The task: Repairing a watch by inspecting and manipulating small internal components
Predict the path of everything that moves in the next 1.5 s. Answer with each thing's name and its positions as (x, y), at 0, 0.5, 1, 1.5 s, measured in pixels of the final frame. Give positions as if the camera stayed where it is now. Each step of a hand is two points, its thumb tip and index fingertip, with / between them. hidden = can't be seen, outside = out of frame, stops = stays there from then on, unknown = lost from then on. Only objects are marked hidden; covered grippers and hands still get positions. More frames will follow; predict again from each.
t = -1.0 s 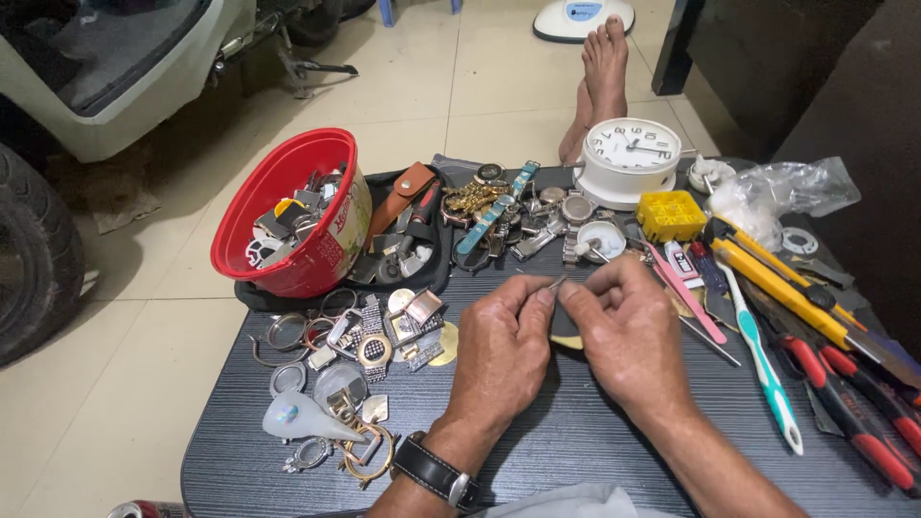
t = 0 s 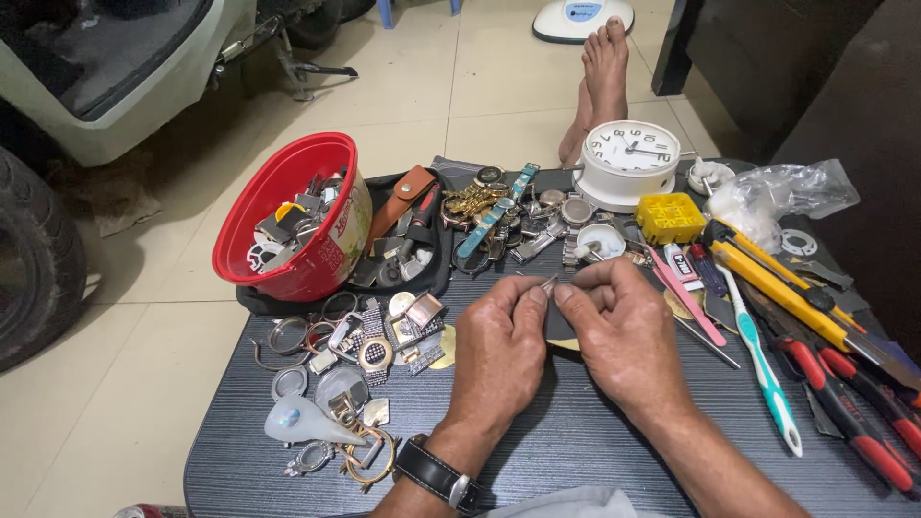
left hand: (533, 295)/(555, 291) (535, 292)/(552, 311) (545, 290)/(557, 316) (545, 298)/(551, 288)

